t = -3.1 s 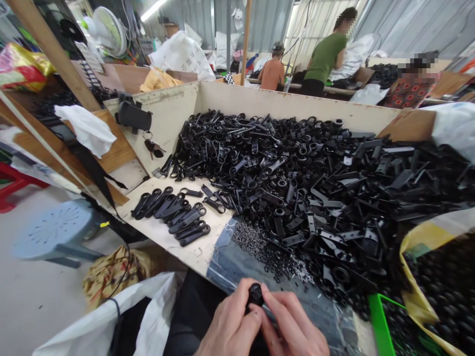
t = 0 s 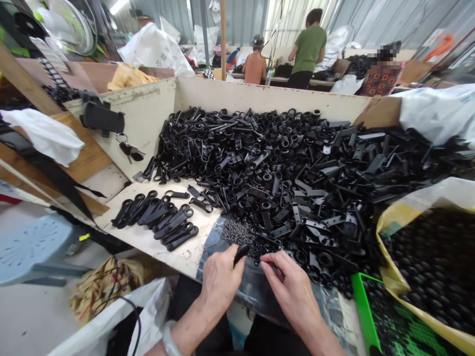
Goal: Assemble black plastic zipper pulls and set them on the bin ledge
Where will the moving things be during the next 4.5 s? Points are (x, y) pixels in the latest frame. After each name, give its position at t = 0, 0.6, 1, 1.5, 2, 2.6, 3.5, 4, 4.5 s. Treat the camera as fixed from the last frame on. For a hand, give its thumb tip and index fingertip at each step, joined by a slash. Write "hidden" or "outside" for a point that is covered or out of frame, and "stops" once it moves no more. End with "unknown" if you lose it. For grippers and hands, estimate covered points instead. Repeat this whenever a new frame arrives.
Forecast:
black plastic zipper pull: (240, 254) (217, 255) (239, 255) (236, 254) (226, 257) (228, 265) (231, 277) (217, 274) (203, 270)
left hand: (239, 257)/(240, 262) (218, 254)/(220, 262) (237, 256)/(237, 259) (230, 258)/(234, 262) (231, 259)/(231, 267) (238, 265)/(233, 278) (227, 280)/(230, 286) (230, 281)/(227, 296) (222, 269)/(222, 278)
right hand: (263, 259)/(260, 264) (260, 256)/(252, 257) (252, 254)/(248, 259) (251, 257)/(246, 258) (247, 258)/(246, 263) (243, 265)/(245, 274) (237, 270)/(236, 279) (236, 285)/(233, 294) (244, 264)/(240, 268)

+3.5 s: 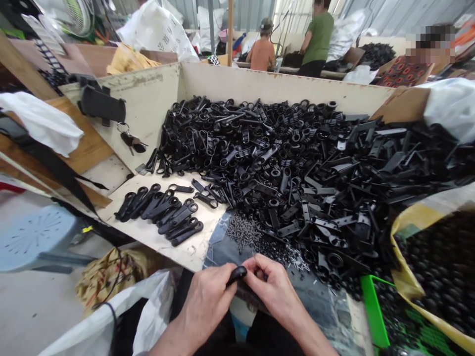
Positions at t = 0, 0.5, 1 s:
black plastic zipper pull: (237, 275) (224, 272) (209, 268)
left hand: (232, 277)/(236, 284) (237, 281)/(234, 296) (229, 268)/(228, 276)
right hand: (243, 269)/(242, 277) (243, 284)/(241, 294) (251, 262)/(246, 266)

